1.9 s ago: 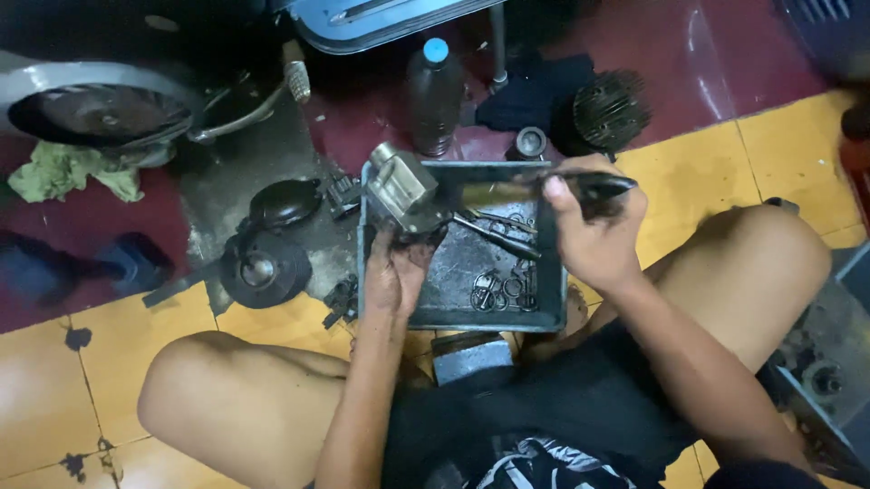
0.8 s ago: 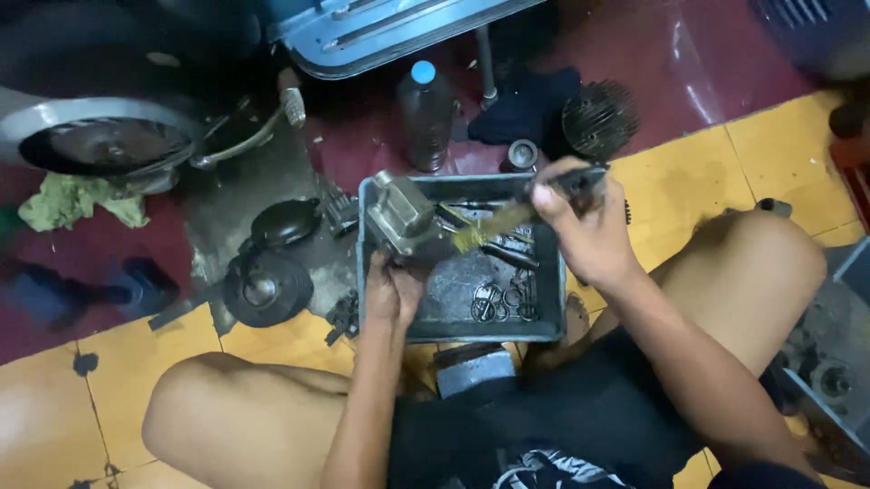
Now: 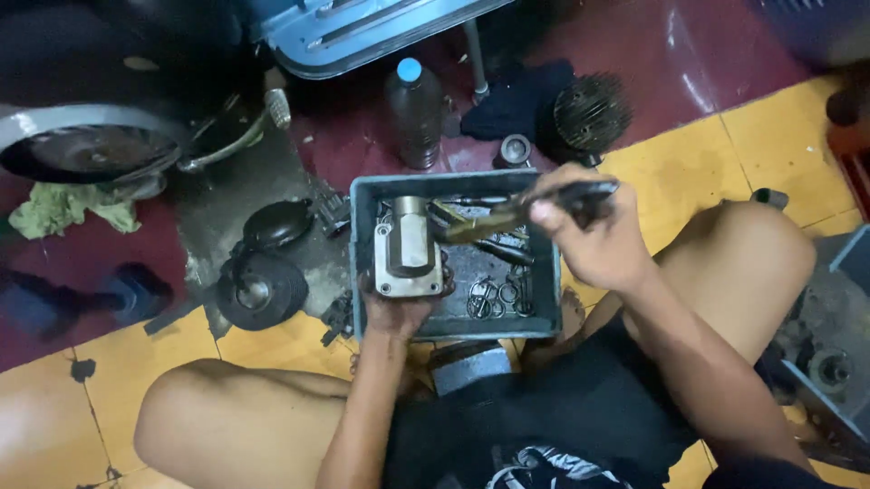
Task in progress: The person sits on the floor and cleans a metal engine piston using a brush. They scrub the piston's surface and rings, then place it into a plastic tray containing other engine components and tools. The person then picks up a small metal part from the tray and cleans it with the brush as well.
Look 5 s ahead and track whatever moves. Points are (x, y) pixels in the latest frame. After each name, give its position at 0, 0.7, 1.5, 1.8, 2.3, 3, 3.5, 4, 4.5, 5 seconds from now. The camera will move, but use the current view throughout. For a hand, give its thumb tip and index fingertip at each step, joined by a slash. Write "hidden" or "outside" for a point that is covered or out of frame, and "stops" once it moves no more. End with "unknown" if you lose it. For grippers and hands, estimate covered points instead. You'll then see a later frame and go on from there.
silver metal engine part with black valve block: (409, 249) (412, 234) (412, 234) (421, 237) (443, 241) (416, 225) (411, 238) (383, 226) (360, 224) (392, 230)
paintbrush with yellow band: (510, 217) (528, 220) (526, 201) (509, 234) (506, 254) (553, 201) (510, 248) (468, 251) (445, 230) (471, 215)
left hand: (367, 249)/(405, 235) (393, 252)/(410, 223) (441, 249)/(386, 213) (438, 251)/(390, 222) (444, 248)/(414, 234) (445, 254)/(414, 229) (383, 259)/(401, 232) (351, 234)/(378, 221) (356, 234)/(373, 232) (421, 251)/(361, 225)
right hand: (522, 207)/(522, 195) (537, 194)/(538, 188) (562, 207)/(568, 208) (513, 230)/(517, 230) (511, 268)/(511, 261) (582, 190)/(578, 196) (536, 235)/(530, 232) (487, 251)/(484, 247) (464, 224)/(463, 222) (491, 226)/(490, 233)

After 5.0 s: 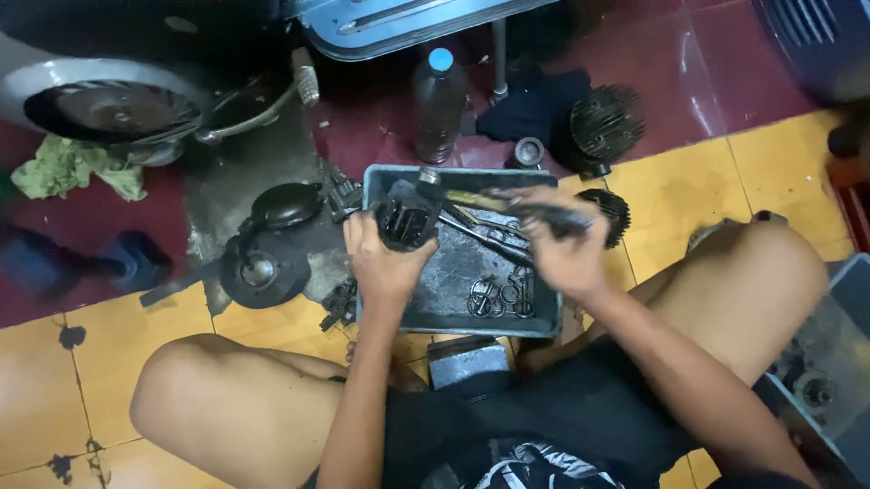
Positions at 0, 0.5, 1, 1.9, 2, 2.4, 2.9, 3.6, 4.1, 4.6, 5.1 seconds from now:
silver metal engine part with black valve block: (406, 217) (434, 222) (447, 230) (444, 234) (443, 237) (425, 249) (447, 220) (443, 223) (444, 207) (352, 209) (328, 253)
paintbrush with yellow band: (496, 202) (509, 192) (504, 219) (510, 213) (506, 211) (499, 197) (474, 245) (468, 235) stops
left hand: (433, 241)/(376, 209) (458, 246)/(410, 203) (452, 262)/(423, 211) (456, 277)/(426, 233) (457, 278)/(424, 236) (441, 275)/(408, 252) (434, 238)/(430, 224) (447, 246)/(428, 216) (444, 232)/(418, 199) (359, 224)/(314, 215) (328, 266)/(325, 274)
right hand: (516, 214)/(513, 222) (520, 216)/(522, 208) (505, 220)/(501, 216) (512, 215)/(509, 219) (511, 208)/(507, 212) (495, 185)/(496, 188) (479, 217)/(495, 194) (446, 224)/(460, 214) (456, 200)/(454, 191) (362, 203)/(372, 185) (305, 230)/(322, 220)

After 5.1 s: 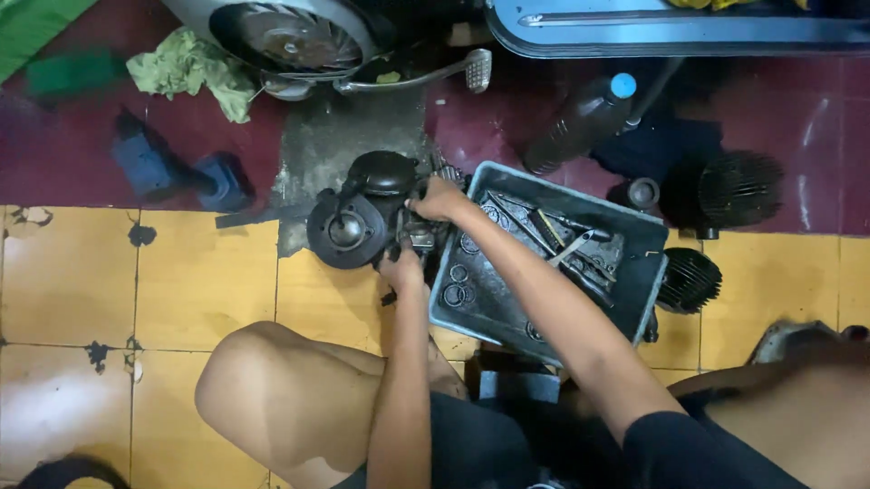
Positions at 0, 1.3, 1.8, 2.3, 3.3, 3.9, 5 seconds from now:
dark greasy carburetor: (446, 179) (446, 179) (434, 175) (434, 168) (528, 270) (511, 267) (485, 284)
grey-blue plastic parts tray: (548, 268) (548, 268) (548, 268) (548, 268) (548, 268) (548, 268) (522, 256)
left hand: (406, 240)/(397, 247) (405, 242)/(400, 243) (411, 231)/(409, 243) (411, 240)/(415, 245) (524, 257)/(494, 251) (512, 268)/(482, 256) (500, 299)/(473, 277)
right hand: (405, 201)/(419, 195) (413, 210)/(420, 203) (449, 192)/(432, 171) (443, 189)/(436, 149) (516, 285)/(542, 270) (506, 286)/(523, 261) (637, 262)/(650, 257)

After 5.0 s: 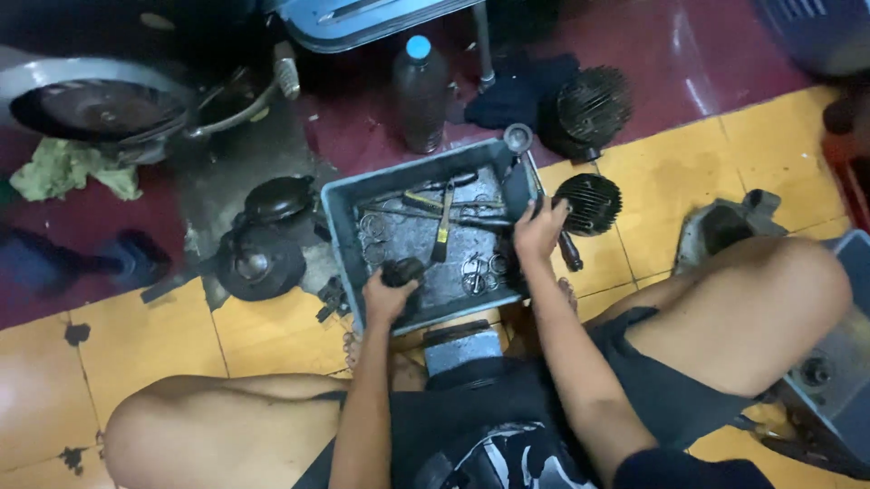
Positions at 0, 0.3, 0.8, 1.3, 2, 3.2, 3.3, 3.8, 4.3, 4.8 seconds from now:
dark greasy carburetor: (401, 274) (409, 269) (406, 250) (429, 243) (429, 223) (407, 243) (407, 243) (416, 237) (417, 244) (424, 229)
left hand: (417, 284)/(391, 272) (415, 276)/(392, 264) (417, 265)/(400, 238) (433, 263)/(394, 224) (395, 235)/(389, 211) (409, 257)/(384, 240) (410, 258)/(389, 243) (419, 248)/(408, 233) (421, 247)/(410, 230) (386, 214)/(359, 203)
right hand: (532, 206)/(542, 198) (528, 195)/(548, 186) (454, 246)/(453, 230) (428, 246)/(435, 234) (451, 224)/(455, 200) (441, 253)/(430, 213) (434, 258)/(424, 218) (430, 247)/(428, 212) (430, 245)/(429, 223) (446, 225)/(443, 219)

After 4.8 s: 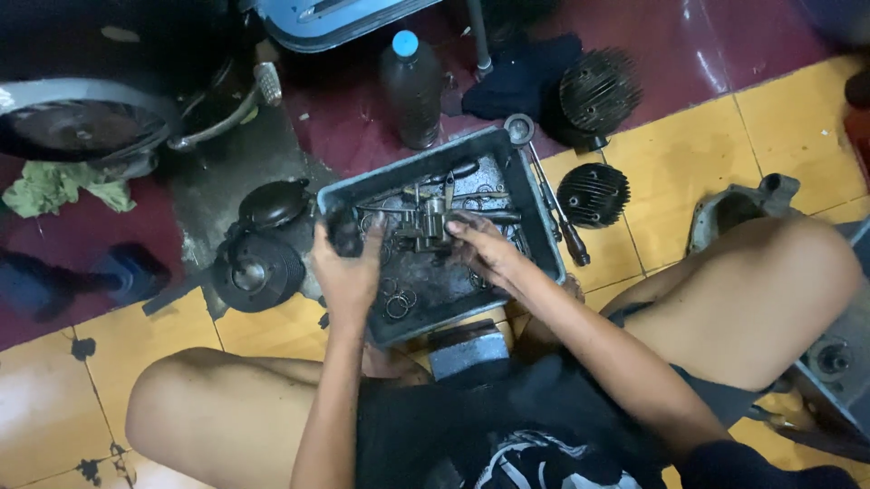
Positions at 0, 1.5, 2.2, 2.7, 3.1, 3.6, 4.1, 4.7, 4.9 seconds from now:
dark greasy carburetor: (426, 228) (429, 234) (417, 228) (383, 219) (392, 227) (430, 234) (429, 236) (413, 258) (420, 260)
left hand: (384, 221)/(356, 210) (399, 235)/(416, 229) (385, 233)/(399, 223) (357, 224)/(372, 216) (361, 225)/(379, 219) (411, 232)/(411, 226) (396, 228)/(401, 231) (399, 252)/(393, 255) (403, 260)/(397, 260)
right hand: (449, 224)/(445, 217) (441, 264)/(463, 218) (456, 249)/(460, 248) (494, 232)/(508, 186) (456, 266)/(465, 189) (433, 269)/(462, 206) (434, 258)/(452, 209) (408, 282)/(437, 242) (424, 283)/(445, 246)

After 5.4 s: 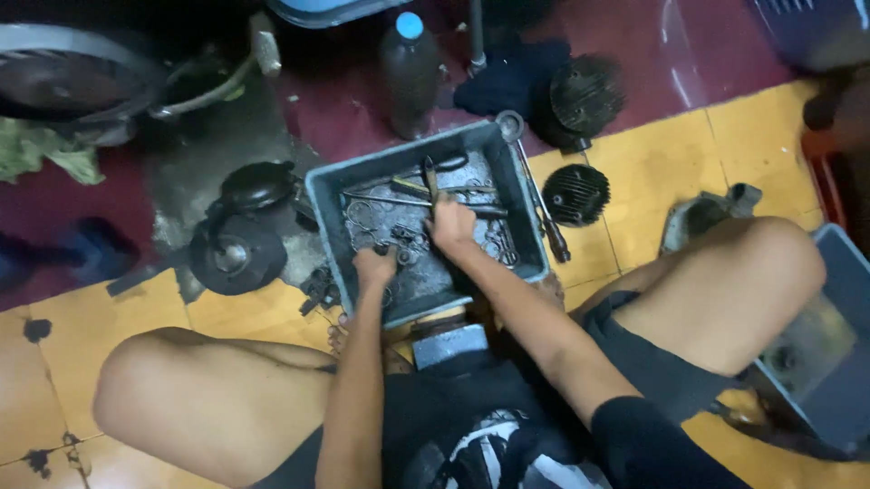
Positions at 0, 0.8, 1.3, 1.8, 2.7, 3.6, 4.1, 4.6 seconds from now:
paintbrush with yellow band: (434, 193) (423, 241) stops
long black-handled screwdriver: (428, 205) (430, 210) (431, 211) (423, 215) (380, 334) (403, 323) (328, 368) (356, 323)
left hand: (392, 248)/(383, 253) (422, 266)/(400, 244) (407, 267)/(388, 237) (408, 254)/(380, 234) (401, 266)/(390, 249) (410, 270)/(397, 260) (406, 269)/(398, 250) (406, 269)/(399, 253)
right hand: (428, 221)/(444, 210) (466, 219)/(468, 197) (479, 222)/(487, 209) (467, 169)/(488, 136) (474, 241)/(488, 217) (478, 257)/(503, 231) (452, 287)/(440, 253) (446, 294)/(450, 269)

